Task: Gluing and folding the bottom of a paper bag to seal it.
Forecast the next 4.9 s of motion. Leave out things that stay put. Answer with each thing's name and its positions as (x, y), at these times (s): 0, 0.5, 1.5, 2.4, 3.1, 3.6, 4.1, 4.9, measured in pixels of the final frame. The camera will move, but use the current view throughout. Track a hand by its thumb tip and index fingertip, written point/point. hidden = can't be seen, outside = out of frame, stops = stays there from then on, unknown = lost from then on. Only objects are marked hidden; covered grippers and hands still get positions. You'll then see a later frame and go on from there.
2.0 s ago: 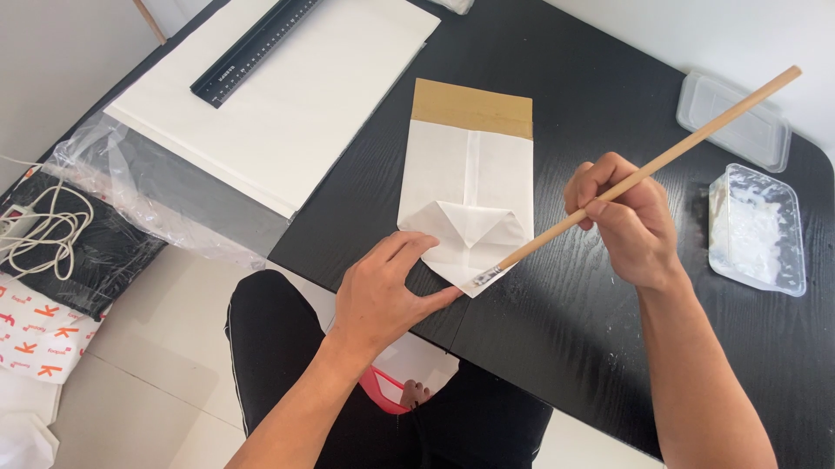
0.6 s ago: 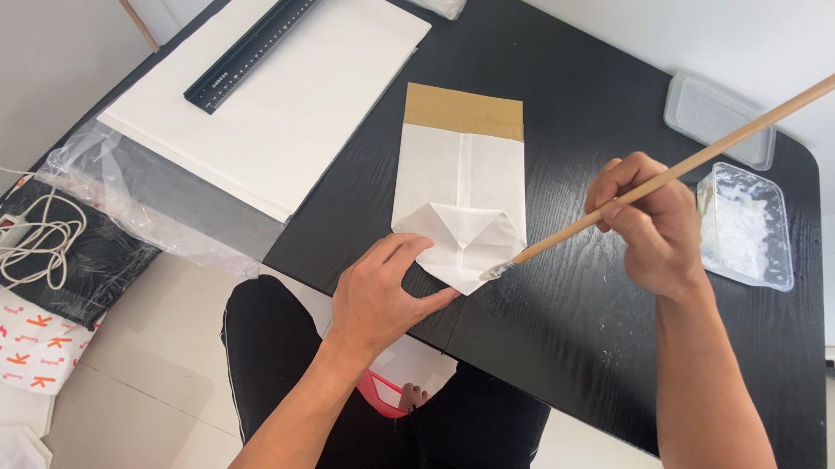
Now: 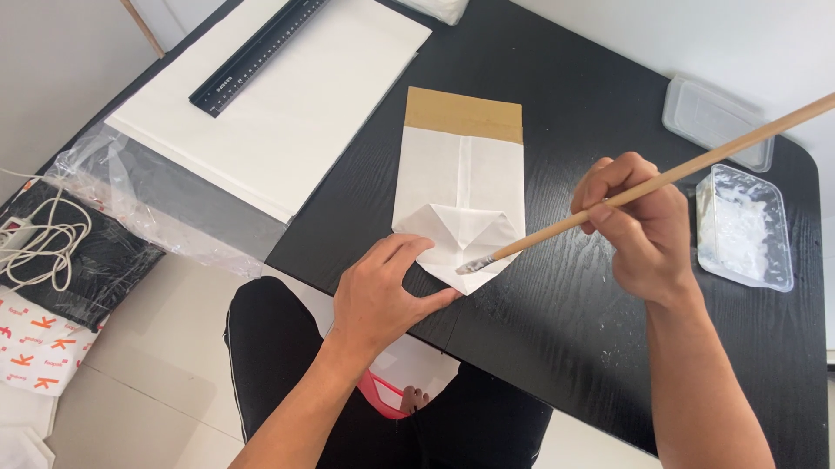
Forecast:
long wooden glue brush: (652, 184) (644, 180) (669, 201) outside outside (821, 322) (801, 314) (801, 314)
left hand: (456, 290)/(429, 247) (461, 286)/(429, 246) (458, 286)/(429, 246) (441, 280)/(431, 250) (439, 290)/(428, 255) (440, 290)/(429, 256) (440, 286)/(428, 253) (445, 281)/(424, 252)
right hand: (590, 206)/(591, 213) (587, 211)/(584, 221) (591, 221)/(590, 229) outside (805, 313)/(822, 297) (784, 360)/(802, 325) unknown

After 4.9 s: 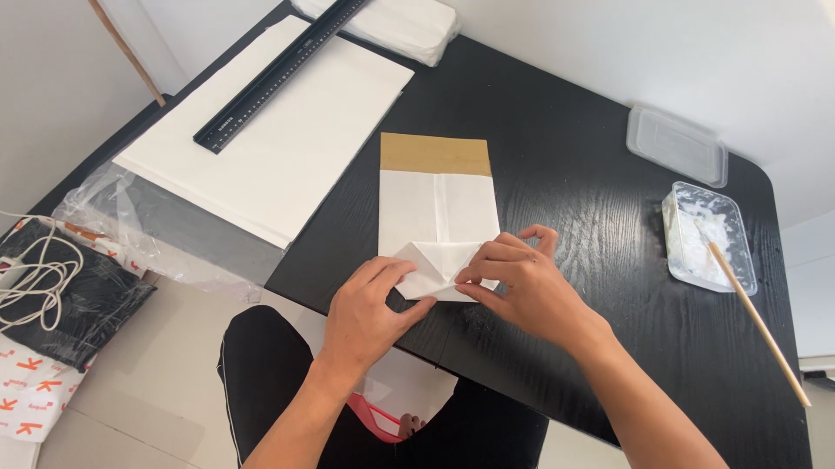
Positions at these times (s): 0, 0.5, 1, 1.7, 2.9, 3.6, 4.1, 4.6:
white paper bag with brown top band: (438, 216) (438, 215) (439, 214) (440, 213) (446, 201) (445, 200) (447, 212) (444, 213)
left hand: (433, 297)/(413, 271) (429, 296)/(411, 267) (422, 291)/(415, 267) (441, 308)/(423, 277) (452, 289)/(441, 251) (444, 289)/(439, 246) (428, 260)/(436, 246) (430, 272)/(430, 235)
right hand: (460, 287)/(460, 285) (449, 265)/(448, 267) (445, 263)/(444, 259) (447, 259)/(447, 227) (454, 260)/(453, 248) (472, 329)/(472, 288) (446, 254)/(445, 234) (444, 256)/(444, 240)

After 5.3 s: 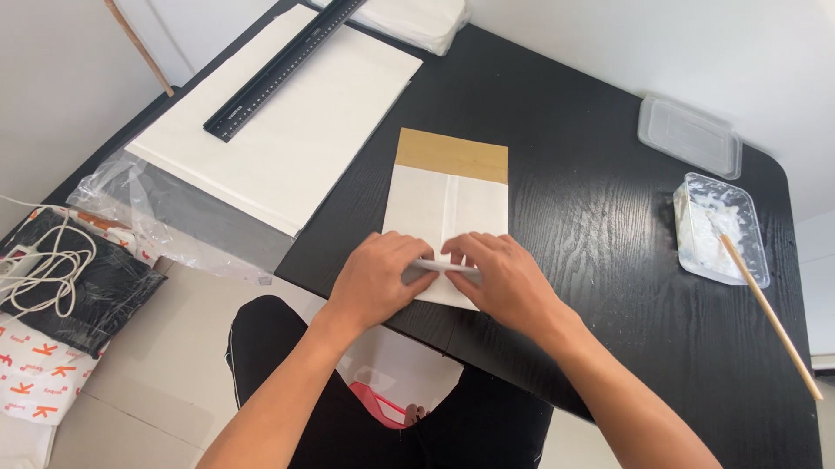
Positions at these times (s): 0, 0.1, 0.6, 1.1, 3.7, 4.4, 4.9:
white paper bag with brown top band: (447, 219) (445, 225) (448, 256) (443, 259) (462, 238) (452, 213) (452, 211)
long wooden glue brush: (765, 305) (765, 305) hidden hidden (741, 275) (709, 271) (665, 274)
left hand: (442, 275)/(431, 262) (439, 289)/(431, 274) (419, 338)/(421, 337) (413, 317)/(429, 307) (451, 301)/(450, 300) (447, 273)/(453, 263) (445, 271)/(448, 268)
right hand: (450, 275)/(448, 258) (452, 292)/(451, 276) (466, 361)/(453, 344) (499, 321)/(491, 306) outside/(823, 310) (784, 309)/(770, 294) (720, 294)/(703, 292)

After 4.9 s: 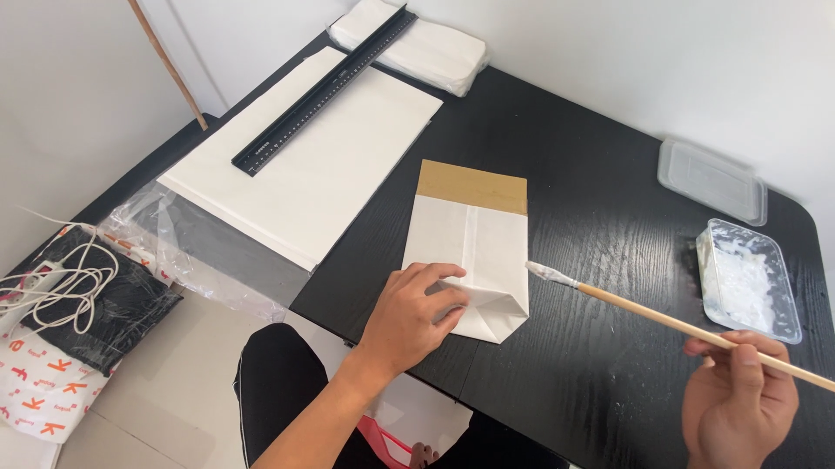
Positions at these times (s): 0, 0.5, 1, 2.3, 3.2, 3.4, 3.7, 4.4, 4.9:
long wooden glue brush: (689, 328) (673, 335) (668, 335) (627, 343) (622, 345) (619, 345) (623, 347) (617, 345) (634, 340)
left hand: (460, 308)/(463, 306) (460, 311)/(465, 307) (461, 311)/(458, 313) (458, 309)/(458, 298) (458, 309)/(459, 286) stops
right hand: (747, 346)/(729, 343) (716, 345)/(698, 339) (712, 347)/(694, 341) (651, 347)/(641, 344) (643, 350)/(635, 344) (641, 350)/(632, 344) (645, 351)/(636, 345) (639, 350)/(631, 344) (663, 345)/(655, 344)

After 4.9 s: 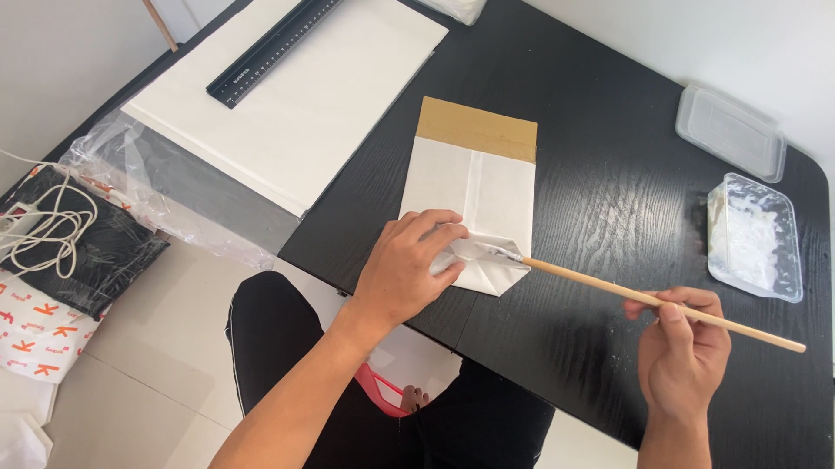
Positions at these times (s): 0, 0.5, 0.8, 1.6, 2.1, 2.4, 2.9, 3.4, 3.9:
white paper bag with brown top band: (471, 194) (471, 195) (470, 195) (472, 194) (472, 202) (472, 206) (475, 207) (473, 207) (473, 216)
long wooden glue brush: (639, 297) (624, 295) (614, 293) (714, 309) outside (829, 325) (828, 328) (797, 328) (797, 328)
left hand: (459, 263)/(464, 236) (460, 264)/(465, 235) (460, 263)/(465, 234) (467, 262)/(479, 217) (468, 265)/(482, 227) (464, 269)/(471, 243) (468, 270)/(478, 238) (465, 270)/(476, 241) (462, 282)/(464, 269)
right hand: (670, 303)/(662, 302) (657, 293)/(651, 303) (645, 292)/(639, 301) (755, 316)/(746, 330) outside outside outside (760, 354)/(771, 347) (720, 377)/(725, 420)

